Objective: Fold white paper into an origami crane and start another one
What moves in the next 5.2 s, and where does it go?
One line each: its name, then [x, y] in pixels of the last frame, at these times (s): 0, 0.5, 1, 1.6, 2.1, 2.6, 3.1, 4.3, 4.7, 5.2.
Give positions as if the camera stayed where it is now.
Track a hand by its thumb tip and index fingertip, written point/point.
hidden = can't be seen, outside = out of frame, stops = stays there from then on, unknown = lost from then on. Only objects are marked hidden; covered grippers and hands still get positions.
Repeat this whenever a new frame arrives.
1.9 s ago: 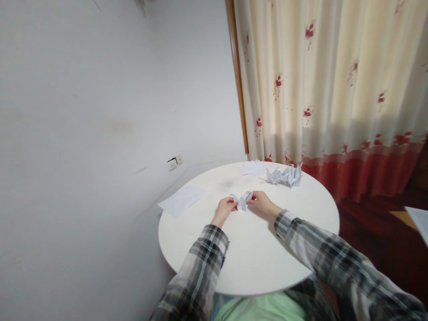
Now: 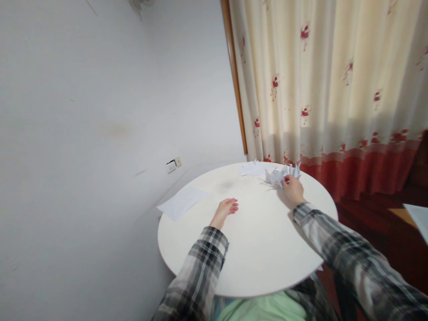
white paper sheet: [181, 202] [181, 202] [181, 202] [190, 206] [195, 207] [193, 206] [197, 204] [236, 201] [244, 217] [244, 217]
left hand: [235, 199]/[237, 202] [235, 199]/[237, 202] [229, 200]/[230, 200] [208, 206]/[199, 200] [216, 207]/[212, 208] [214, 208]/[209, 209] [213, 203]/[211, 205] [250, 214]/[248, 206] [243, 211]/[246, 207] [229, 205]/[223, 200]
right hand: [284, 181]/[283, 181] [283, 180]/[284, 180] [286, 177]/[286, 175] [265, 203]/[263, 202] [265, 203]/[263, 203] [265, 202]/[263, 201] [262, 198]/[263, 199] [253, 198]/[251, 186] [245, 210]/[242, 204] [248, 210]/[244, 203]

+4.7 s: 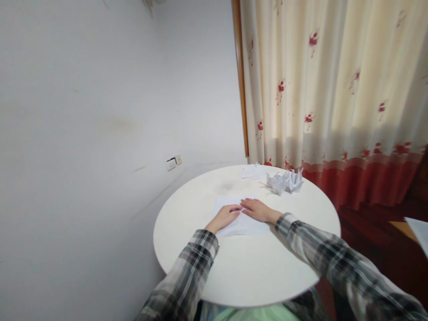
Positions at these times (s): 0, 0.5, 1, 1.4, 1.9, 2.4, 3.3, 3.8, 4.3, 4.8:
white paper sheet: [242, 218] [241, 218] [241, 214] [241, 213] [241, 206] [242, 204] [242, 205] [241, 205] [242, 209] [243, 211]
left hand: [241, 213]/[244, 208] [226, 204]/[220, 199] [229, 207]/[224, 198] [228, 208]/[224, 193] [225, 205]/[225, 201] [223, 203]/[222, 200] [222, 209]/[225, 202] [222, 209]/[224, 203] stops
right hand: [244, 211]/[240, 205] [246, 212]/[242, 203] [250, 208]/[248, 202] [250, 209]/[248, 203] [254, 205]/[260, 191] [257, 205]/[255, 198] [259, 204]/[258, 201] [259, 203]/[258, 201] [260, 200]/[260, 202] [264, 201]/[259, 201]

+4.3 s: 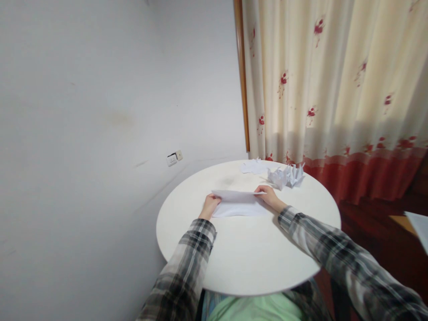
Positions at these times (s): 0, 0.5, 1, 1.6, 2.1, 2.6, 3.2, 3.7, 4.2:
white paper sheet: [239, 202] [240, 204] [241, 203] [243, 198] [247, 218] [248, 227] [248, 223] [251, 214] [253, 218]
left hand: [221, 201]/[223, 198] [219, 200]/[224, 199] [216, 196]/[222, 194] [222, 199]/[219, 189] [231, 203]/[233, 197] [236, 203]/[236, 196] [234, 199]/[234, 195] [233, 197]/[232, 197] [235, 201]/[233, 194]
right hand: [256, 194]/[256, 196] [260, 195]/[255, 195] [261, 195]/[256, 195] [264, 185]/[258, 186] [249, 195]/[248, 197] [246, 198]/[244, 195] [245, 204]/[244, 192] [248, 195]/[250, 186] [247, 199]/[248, 189]

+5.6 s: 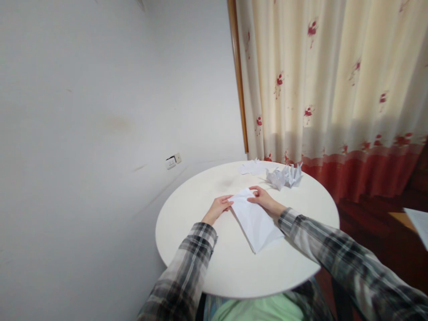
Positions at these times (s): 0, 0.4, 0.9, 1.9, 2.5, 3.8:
white paper sheet: [254, 220] [254, 220] [242, 221] [247, 225] [243, 220] [240, 201]
right hand: [248, 200]/[249, 190] [247, 201]/[249, 190] [246, 202]/[247, 192] [248, 199]/[250, 199] [246, 204]/[249, 200] [246, 203]/[246, 194]

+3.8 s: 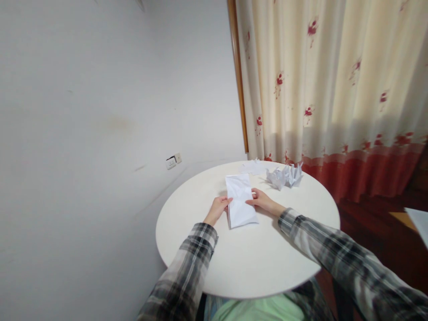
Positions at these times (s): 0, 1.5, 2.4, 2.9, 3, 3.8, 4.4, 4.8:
white paper sheet: [241, 202] [241, 186] [248, 208] [246, 203] stops
left hand: [233, 200]/[233, 201] [237, 202]/[237, 201] [231, 209]/[233, 209] [227, 198]/[224, 195] stops
right hand: [246, 203]/[246, 194] [247, 200]/[249, 192] [258, 195]/[259, 192] [259, 193]/[260, 187] stops

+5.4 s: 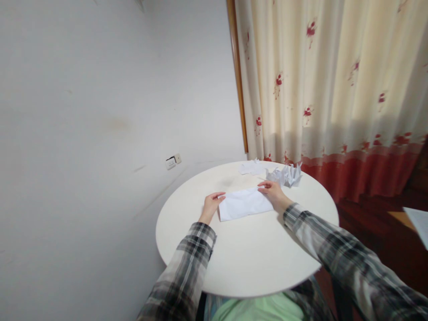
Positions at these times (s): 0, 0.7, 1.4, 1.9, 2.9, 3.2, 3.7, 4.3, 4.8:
left hand: [226, 198]/[225, 194] [226, 198]/[224, 192] [226, 197]/[224, 192] [226, 198]/[223, 192] [226, 198]/[224, 194] [225, 199]/[225, 196] [224, 203]/[228, 201] [234, 204]/[237, 204] [240, 206]/[242, 202]

